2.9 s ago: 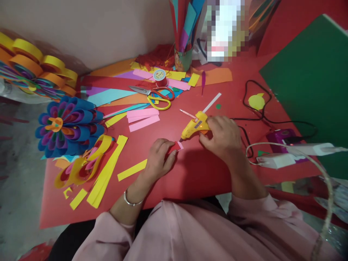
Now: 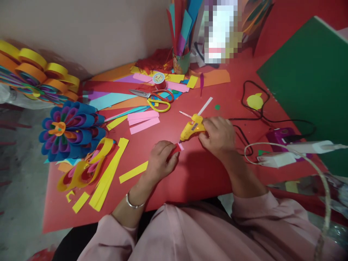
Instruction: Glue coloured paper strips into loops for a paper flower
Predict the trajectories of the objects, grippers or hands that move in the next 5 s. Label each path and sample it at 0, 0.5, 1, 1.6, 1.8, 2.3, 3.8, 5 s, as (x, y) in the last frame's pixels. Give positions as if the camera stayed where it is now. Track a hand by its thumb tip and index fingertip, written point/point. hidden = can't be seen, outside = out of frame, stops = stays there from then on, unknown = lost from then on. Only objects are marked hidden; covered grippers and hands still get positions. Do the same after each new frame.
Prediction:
yellow hot glue gun: (195, 125) (196, 125) (196, 127) (197, 125) (205, 118) stops
right hand: (203, 130)/(200, 124) (204, 130)/(201, 124) (204, 131)/(201, 126) (205, 132)/(203, 124) (205, 128)/(210, 114) (206, 123)/(210, 114) (187, 150)/(176, 134) (186, 144)/(179, 136)

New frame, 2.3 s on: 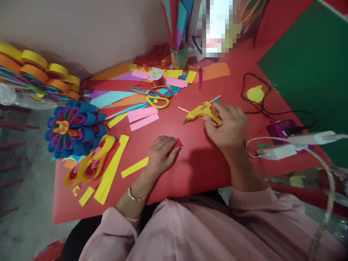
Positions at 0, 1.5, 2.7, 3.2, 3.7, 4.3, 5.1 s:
right hand: (204, 118)/(208, 108) (186, 145)/(174, 129) (185, 139)/(178, 131) (186, 142)/(180, 143) stops

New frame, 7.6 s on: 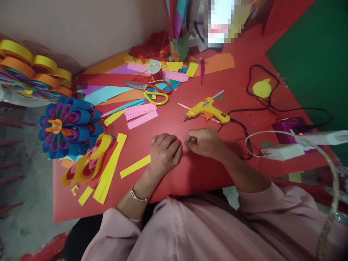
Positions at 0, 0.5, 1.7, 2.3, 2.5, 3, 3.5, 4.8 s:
right hand: (190, 141)/(188, 143) (187, 141)/(187, 141) (186, 141)/(186, 142) (183, 136)/(184, 136) (183, 132)/(184, 133) (181, 142)/(187, 145) (189, 144)/(184, 142) (186, 145)/(182, 145)

